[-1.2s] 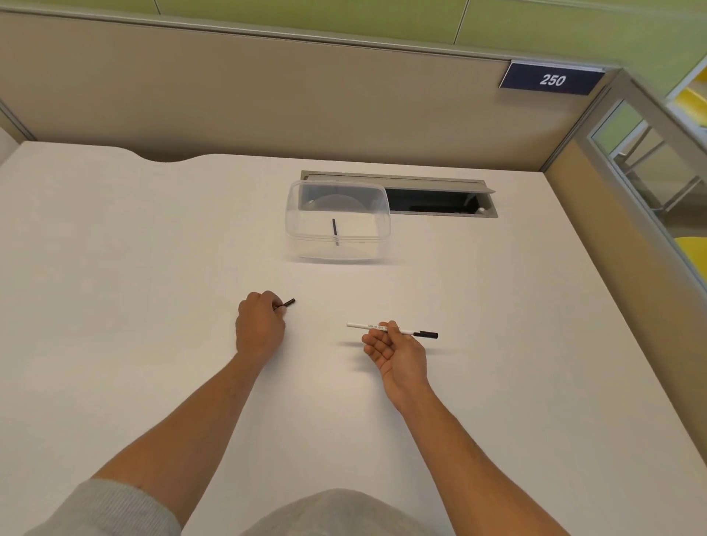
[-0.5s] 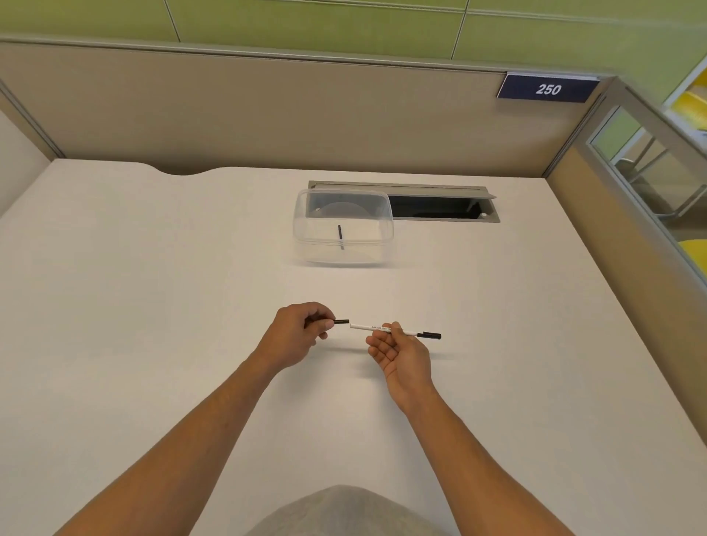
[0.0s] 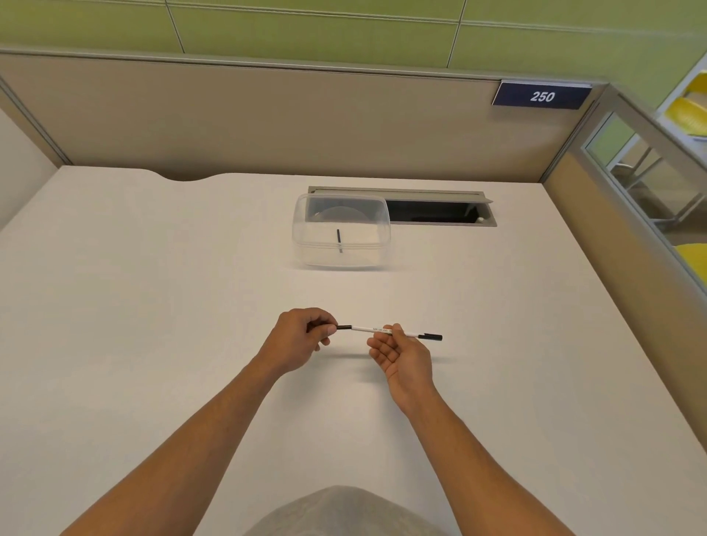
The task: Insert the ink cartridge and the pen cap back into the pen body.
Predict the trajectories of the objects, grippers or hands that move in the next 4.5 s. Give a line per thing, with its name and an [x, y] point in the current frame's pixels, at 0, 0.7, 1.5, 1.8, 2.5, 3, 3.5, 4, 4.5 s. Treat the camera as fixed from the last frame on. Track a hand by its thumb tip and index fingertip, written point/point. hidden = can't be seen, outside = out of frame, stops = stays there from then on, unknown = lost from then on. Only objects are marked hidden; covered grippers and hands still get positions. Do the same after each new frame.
white pen with black cap: [397, 333] [399, 333] [396, 334] [396, 335] [393, 332] [384, 333] [375, 329] [370, 331] [368, 329]
small black pen end piece: [342, 327] [345, 329] [343, 330] [344, 330] [344, 331] [330, 333] [320, 329] [316, 330] [321, 326]
left hand: [330, 327]/[335, 331] [334, 330]/[338, 332] [336, 329]/[348, 329] [339, 331]/[350, 328] [339, 332]/[350, 330] [342, 334]/[349, 331] [335, 331]/[344, 326] [332, 330]/[340, 328] [319, 322]/[323, 324]
right hand: [393, 326]/[383, 330] [396, 325]/[384, 330] [393, 327]/[381, 332] [393, 328]/[382, 330] [392, 324]/[379, 330] [379, 326]/[367, 332] [375, 321]/[365, 327] [352, 335]/[353, 319] [361, 329]/[354, 325]

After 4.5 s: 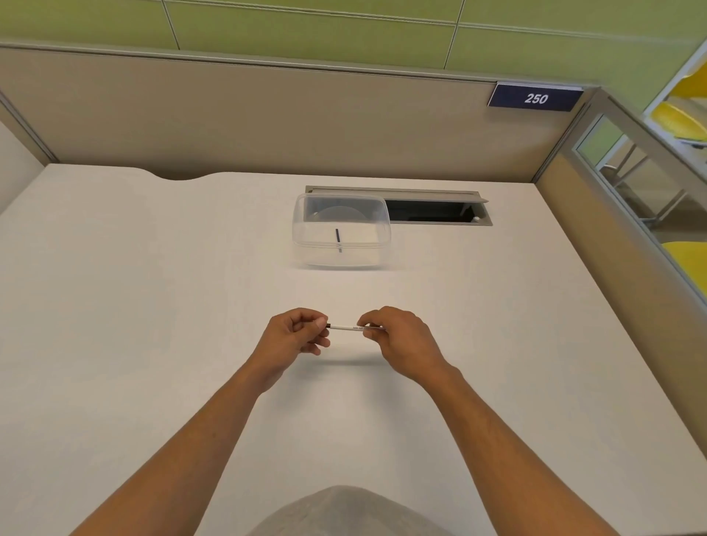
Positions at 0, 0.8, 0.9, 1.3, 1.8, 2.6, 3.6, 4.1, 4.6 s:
white pen with black cap: [373, 328] [370, 336] [370, 338] [371, 339] [371, 342] [370, 348] [372, 349] [373, 346] [360, 338]
small black pen end piece: [326, 326] hidden hidden hidden hidden hidden hidden [322, 340] [310, 335]
left hand: [324, 322]/[328, 324] [327, 332]/[331, 332] [329, 333]/[332, 333] [330, 333]/[333, 342] [330, 341]/[326, 357] [331, 348]/[325, 363] [331, 347]/[329, 362] [323, 340]/[327, 340] [314, 338]/[320, 332]
right hand: [367, 328]/[359, 325] [368, 333]/[360, 335] [369, 333]/[361, 339] [370, 337]/[365, 341] [372, 340]/[364, 343] [373, 344]/[363, 348] [372, 347]/[365, 351] [365, 349]/[364, 348] [378, 341]/[369, 338]

